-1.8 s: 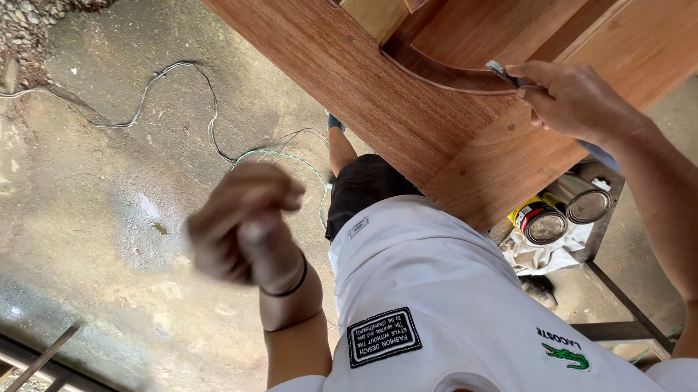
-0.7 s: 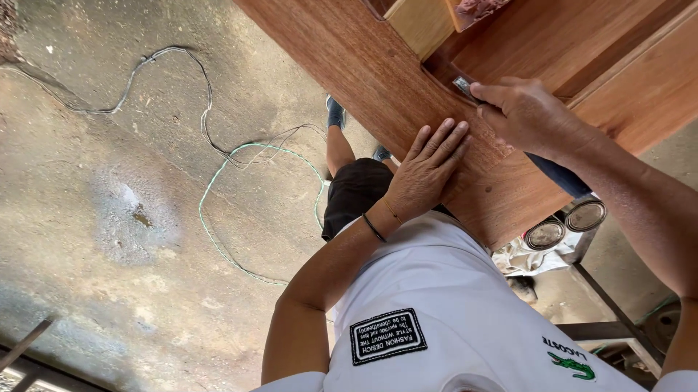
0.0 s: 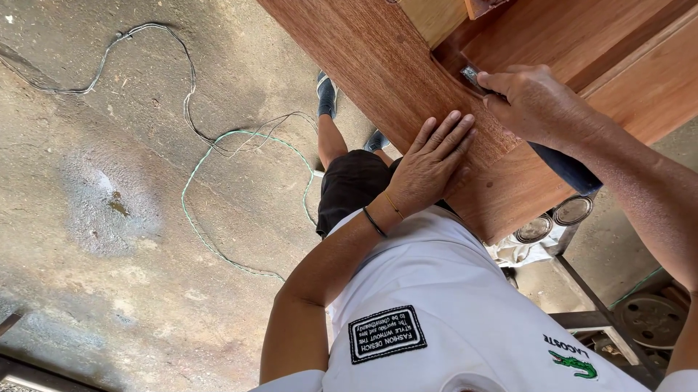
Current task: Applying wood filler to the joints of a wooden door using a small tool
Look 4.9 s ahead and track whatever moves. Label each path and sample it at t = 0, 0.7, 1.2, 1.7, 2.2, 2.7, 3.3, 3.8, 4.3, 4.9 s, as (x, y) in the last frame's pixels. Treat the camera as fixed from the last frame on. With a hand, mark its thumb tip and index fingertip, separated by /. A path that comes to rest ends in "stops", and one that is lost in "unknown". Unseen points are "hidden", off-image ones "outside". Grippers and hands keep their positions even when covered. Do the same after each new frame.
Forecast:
chisel with dark blue handle: (530, 131) (537, 135) (547, 144) (586, 156) (537, 135) (538, 139) (586, 158) (637, 195) (645, 220) (613, 209)
left hand: (469, 164)/(476, 130) (469, 163)/(476, 130) (470, 164)/(476, 130) (473, 163)/(478, 131) (471, 161)/(479, 129) (471, 163)/(478, 130) (473, 164)/(478, 129) (504, 111)/(463, 60) (557, 174)/(568, 126) (566, 92)/(586, 49)
right hand: (489, 96)/(479, 75) (495, 101)/(488, 80) (508, 110)/(498, 90) (543, 118)/(528, 99) (496, 100)/(486, 79) (498, 105)/(487, 86) (543, 122)/(527, 106) (612, 155)/(603, 129) (625, 184)/(624, 159) (605, 179)/(610, 156)

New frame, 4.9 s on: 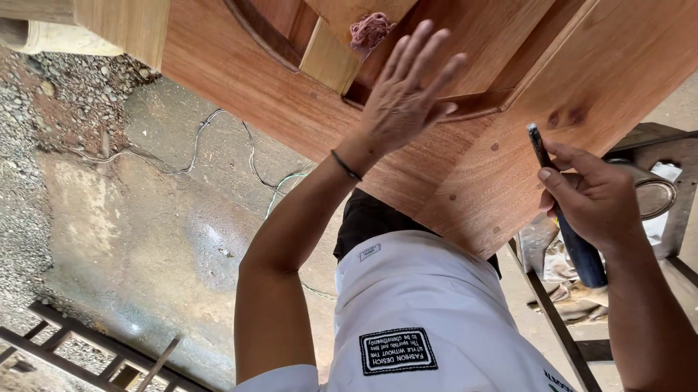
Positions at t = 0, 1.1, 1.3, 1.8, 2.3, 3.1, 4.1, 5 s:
chisel with dark blue handle: (562, 205) (563, 214) (562, 214) (475, 171) (472, 172) (470, 194) stops
left hand: (466, 96)/(460, 54) (400, 109)/(437, 69) (378, 138)/(396, 112) (367, 175)/(387, 150) (326, 148)/(344, 121) (323, 160)/(340, 118) (289, 89)/(271, 34) (284, 48)/(273, 37)
right hand: (543, 173)/(544, 146) (545, 185)/(549, 157) (552, 185)/(559, 157) (490, 147)/(494, 130) (496, 165)/(500, 150) (501, 181)/(492, 172) (501, 179)/(486, 172) (504, 175)/(492, 166)

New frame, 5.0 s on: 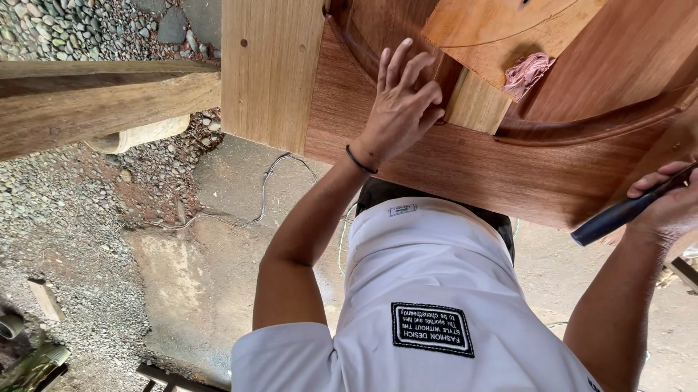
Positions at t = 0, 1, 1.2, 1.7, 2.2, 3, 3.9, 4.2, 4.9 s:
left hand: (441, 106)/(434, 100) (444, 89)/(437, 85) (442, 97)/(436, 90) (441, 87)/(438, 92) (419, 68)/(420, 61) (254, 83)/(234, 79) (361, 84)/(319, 54) (351, 81)/(316, 50) (354, 71)/(317, 45)
right hand: outside/(676, 163) outside/(691, 158) outside/(690, 157) (695, 175)/(692, 158) (697, 173)/(691, 161) (695, 172)/(666, 170) (691, 173)/outside (697, 169)/(691, 162) (697, 168)/(695, 156)

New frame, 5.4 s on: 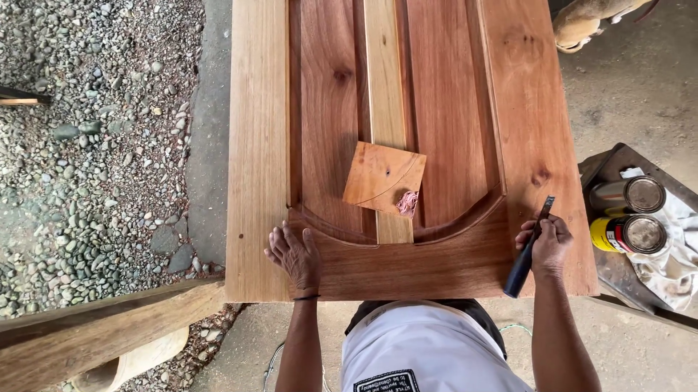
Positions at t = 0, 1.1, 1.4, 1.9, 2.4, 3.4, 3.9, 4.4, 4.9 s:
chisel with dark blue handle: (530, 246) (528, 250) (538, 245) (417, 276) (410, 329) (224, 276) (235, 274) (246, 274) (190, 283)
square wooden board with pink filler: (384, 179) (384, 179) (384, 179) (384, 179) (379, 179) (133, 148) (130, 125) (198, 64) (274, 85)
left hand: (307, 231)/(282, 224) (296, 236)/(287, 226) (312, 238)/(289, 224) (264, 216)/(277, 206) (342, 174)/(342, 175) (114, 179)/(124, 153) (112, 150)/(125, 126) (170, 91)/(192, 67) (228, 94)/(258, 83)
right hand: (542, 220)/(535, 215) (537, 225)/(532, 225) (546, 226)/(542, 223) (428, 249)/(418, 246) (428, 304)/(421, 298) (238, 251)/(230, 254) (242, 258)/(236, 256) (262, 272)/(261, 263) (206, 288)/(207, 284)

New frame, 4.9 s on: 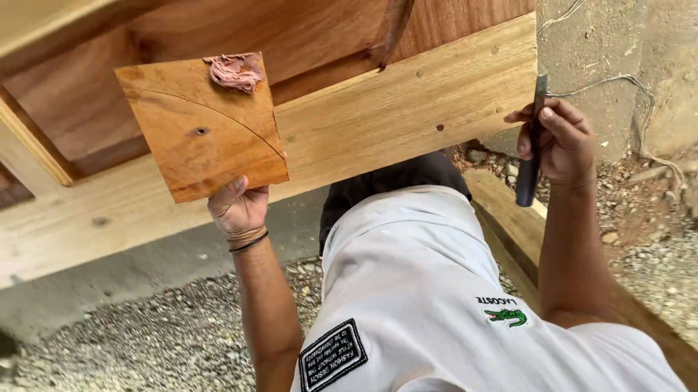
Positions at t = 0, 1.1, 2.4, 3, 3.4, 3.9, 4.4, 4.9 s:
chisel with dark blue handle: (533, 142) (453, 166) (530, 145) (556, 114) (560, 137) (553, 132) (531, 144) (541, 103)
square wooden board with pink filler: (205, 126) (130, 163) (372, 56) (371, 43) (351, 17) (352, 9) (371, 26) outside
left hand: (245, 182)/(212, 149) (166, 219)/(127, 188) (379, 135)/(362, 83) (331, 97)/(323, 60) (314, 36)/(300, 12) (313, 25)/outside (364, 36)/(342, 3) outside
right hand: (539, 116)/(530, 119) (459, 132)/(448, 127) (506, 108)/(504, 79) (543, 77)/(547, 38) (497, 100)/(490, 63) (484, 102)/(463, 72) (467, 117)/(460, 86) (535, 59)/(539, 37)

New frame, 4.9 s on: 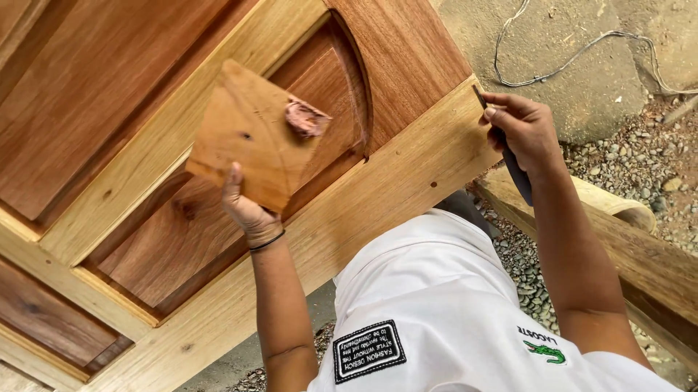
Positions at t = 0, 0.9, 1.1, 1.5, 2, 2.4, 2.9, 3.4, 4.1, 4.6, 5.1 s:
chisel with dark blue handle: (506, 146) (516, 126) (518, 127) (495, 134) (487, 143) (492, 140) (487, 149) (431, 200) (455, 207) (501, 137) (499, 133)
square wooden board with pink filler: (256, 136) (252, 138) (255, 137) (259, 135) (257, 131) (257, 132) (266, 131) (313, 123) (322, 126) (262, 129) (266, 126)
left hand: (239, 157)/(228, 147) (231, 160)/(223, 147) (235, 166)/(225, 147) (239, 165)/(225, 145) (229, 146)/(223, 137) (230, 145)/(222, 137) (241, 151)/(231, 142) (302, 154)/(279, 148) (310, 157)/(283, 149) (246, 154)/(235, 148) (245, 147)/(235, 141)
right hand: (486, 114)/(482, 96) (487, 97)/(484, 82) (487, 97)/(482, 84) (478, 100)/(476, 87) (474, 106)/(472, 97) (477, 104)/(474, 89) (470, 108)/(468, 99) (397, 164)/(386, 146) (405, 171)/(397, 164) (484, 108)/(480, 92) (480, 106)/(476, 87)

